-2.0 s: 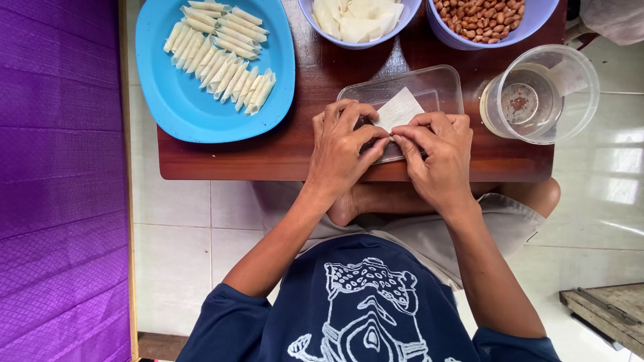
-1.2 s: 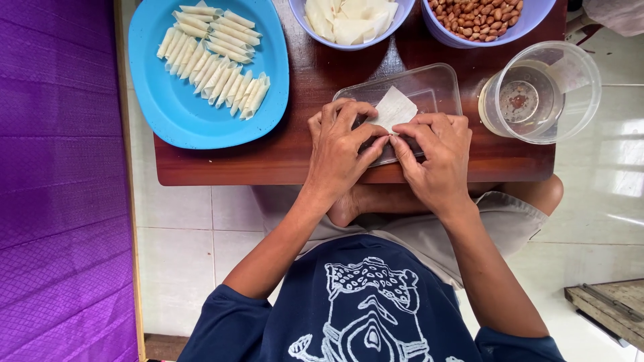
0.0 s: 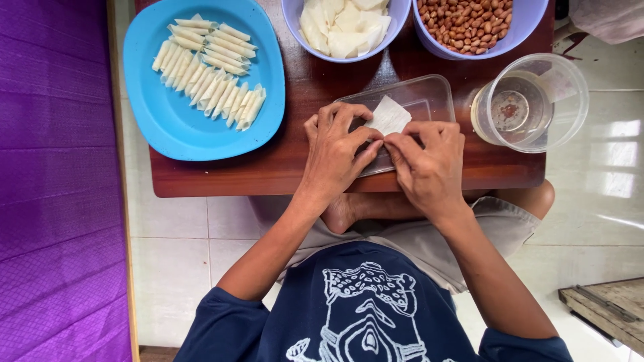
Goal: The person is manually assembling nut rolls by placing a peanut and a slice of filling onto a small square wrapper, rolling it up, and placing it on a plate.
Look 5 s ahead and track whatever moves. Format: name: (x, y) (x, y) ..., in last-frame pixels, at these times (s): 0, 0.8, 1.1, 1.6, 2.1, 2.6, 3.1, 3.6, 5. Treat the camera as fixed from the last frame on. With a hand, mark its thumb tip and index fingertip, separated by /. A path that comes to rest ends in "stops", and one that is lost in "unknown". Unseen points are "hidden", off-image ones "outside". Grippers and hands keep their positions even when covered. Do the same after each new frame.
small white wrapper (nut roll): (388, 119) (380, 121) (379, 120) (380, 122) (376, 122) (373, 119) (367, 114) (390, 100) (406, 128)
left hand: (381, 141)/(378, 141) (375, 143)/(371, 135) (374, 141)/(369, 139) (374, 140)/(369, 138) (374, 138)/(370, 131) (369, 133)/(366, 125) (362, 125)/(361, 112) (384, 122)/(377, 109) (401, 149)/(396, 139)
right hand: (384, 139)/(388, 141) (379, 138)/(381, 136) (380, 138)/(379, 138) (382, 135)/(385, 136) (378, 134)/(379, 133) (376, 127)/(375, 126) (370, 118)/(366, 115) (395, 103)/(381, 105) (405, 133)/(398, 133)

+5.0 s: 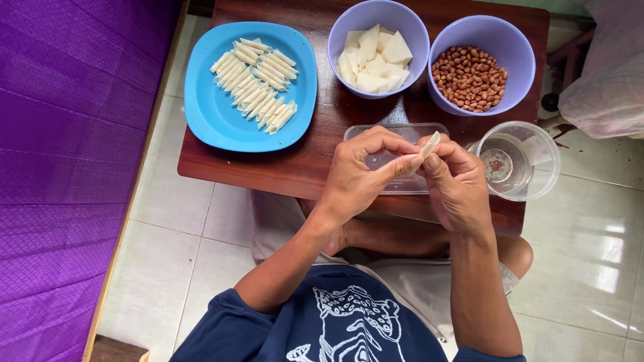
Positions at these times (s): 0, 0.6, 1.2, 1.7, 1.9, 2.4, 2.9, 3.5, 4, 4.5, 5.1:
small white wrapper (nut roll): (427, 150) (345, 138) (327, 149) (402, 160) (416, 155) (444, 155) (460, 150) (448, 151) (433, 159) (365, 172) (213, 111)
left hand: (421, 163)/(419, 154) (344, 149)/(342, 141) (334, 156)/(329, 140) (398, 158)/(401, 149) (422, 160)/(425, 150) (430, 159)/(436, 132) (446, 164)/(447, 148) (443, 162)/(446, 143) (430, 170)/(436, 154) (359, 181)/(361, 170) (185, 107)/(172, 88)
right hand: (423, 156)/(417, 156) (354, 142)/(358, 138) (338, 157)/(331, 156) (401, 167)/(399, 164) (411, 170)/(411, 163) (435, 158)/(437, 152) (450, 156)/(445, 149) (437, 161)/(428, 159) (424, 177)/(422, 172) (371, 183)/(369, 182) (221, 118)/(227, 123)

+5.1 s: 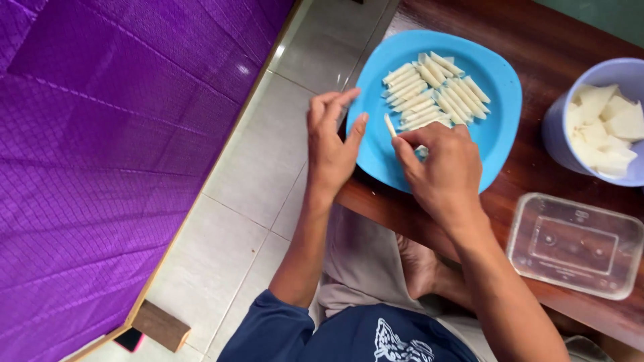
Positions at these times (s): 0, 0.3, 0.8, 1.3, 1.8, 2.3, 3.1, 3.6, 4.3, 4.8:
small white wrapper (nut roll): (391, 129) (381, 108) (379, 100) (380, 106) (378, 112) stops
small white square wrapper: hidden hidden hidden hidden hidden hidden outside outside outside (564, 282)
clear rectangular plastic lid: (575, 245) (575, 245) (575, 245) (575, 245) (575, 245) (575, 245) (575, 245) (575, 245) (575, 245) (524, 241)
left hand: (365, 117)/(359, 91) (365, 123)/(371, 95) (363, 119)/(371, 91) (365, 114)/(368, 88) (365, 109)/(365, 84) (483, 160)/(501, 131) outside outside outside (587, 282)/(545, 284)
right hand: (398, 140)/(400, 147) (388, 114)/(391, 125) (386, 108)/(389, 113) (378, 113)/(387, 103) (379, 128)/(392, 116) (629, 163)/(640, 143) outside outside outside (545, 290)/(550, 283)

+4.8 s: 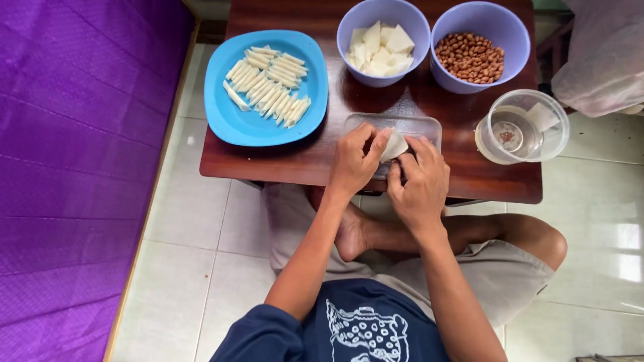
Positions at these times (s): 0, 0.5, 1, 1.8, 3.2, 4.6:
small white square wrapper: (392, 145) (387, 160) (394, 150) (388, 144) (417, 107) (414, 95)
left hand: (386, 129)/(378, 151) (390, 140)/(389, 149) (396, 135)/(378, 153) (380, 123)/(374, 131) (383, 94)/(386, 86) (413, 55)/(393, 92)
right hand: (394, 162)/(396, 156) (396, 155)/(396, 151) (403, 142)/(402, 140) (402, 141)/(399, 139) (430, 102)/(426, 101) (425, 99)/(426, 93)

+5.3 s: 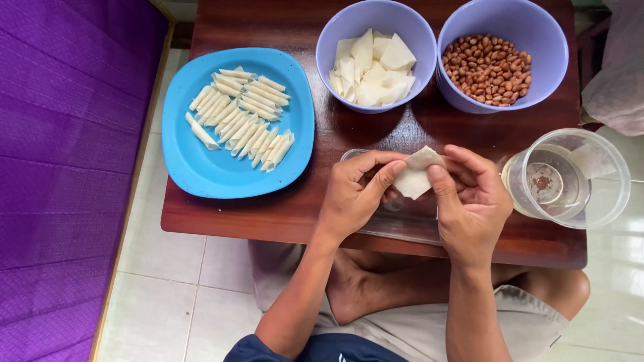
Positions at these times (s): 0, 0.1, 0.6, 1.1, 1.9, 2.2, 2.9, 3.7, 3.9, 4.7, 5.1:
small white square wrapper: (418, 172) (416, 171) (415, 176) (409, 189) (413, 179) (420, 174) (410, 171) (404, 157) (411, 173) (401, 188) (402, 197)
left hand: (402, 165)/(408, 158) (399, 163)/(407, 156) (411, 172)/(411, 152) (401, 175)/(407, 169) (400, 172)/(410, 159) (400, 177)/(411, 154) (408, 174)/(409, 164) (395, 175)/(398, 163) (386, 178)/(389, 169) (374, 201)/(380, 186) (438, 124)/(458, 97)
right hand: (438, 165)/(453, 146) (445, 160)/(452, 143) (437, 165)/(448, 145) (414, 182)/(433, 153) (422, 175)/(427, 158) (442, 169)/(443, 158) (434, 168)/(441, 156) (405, 179)/(417, 161) (437, 179)/(456, 154) (412, 202)/(410, 186) (515, 107)/(508, 89)

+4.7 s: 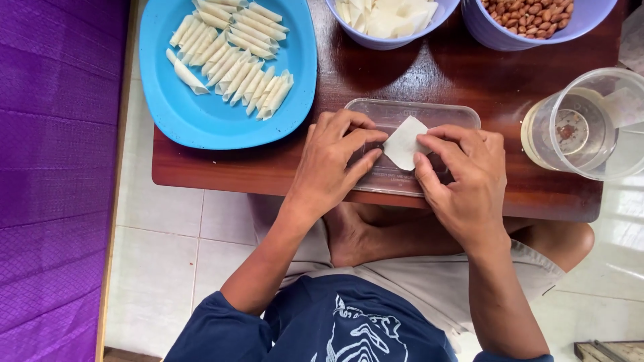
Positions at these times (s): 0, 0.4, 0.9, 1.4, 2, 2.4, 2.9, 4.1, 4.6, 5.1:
peanut: hidden hidden hidden outside outside (539, 21) (535, 60) hidden (406, 165) hidden
left hand: (377, 155)/(385, 139) (454, 67)/(482, 31) (476, 52)/(482, 40) (471, 54)/(479, 43) (476, 50)/(484, 38) (473, 56)/(480, 43) (479, 89)/(496, 60) (398, 172)/(399, 164) (399, 171)/(400, 165) (407, 166)/(403, 165)
right hand: (418, 157)/(418, 139) (545, 45)/(540, 22) (523, 19)/outside outside (531, 26)/(519, 22) (541, 22)/(527, 14) (560, 70)/(546, 55) (421, 170)/(423, 168) (412, 168)/(411, 165) (414, 166)/(413, 163)

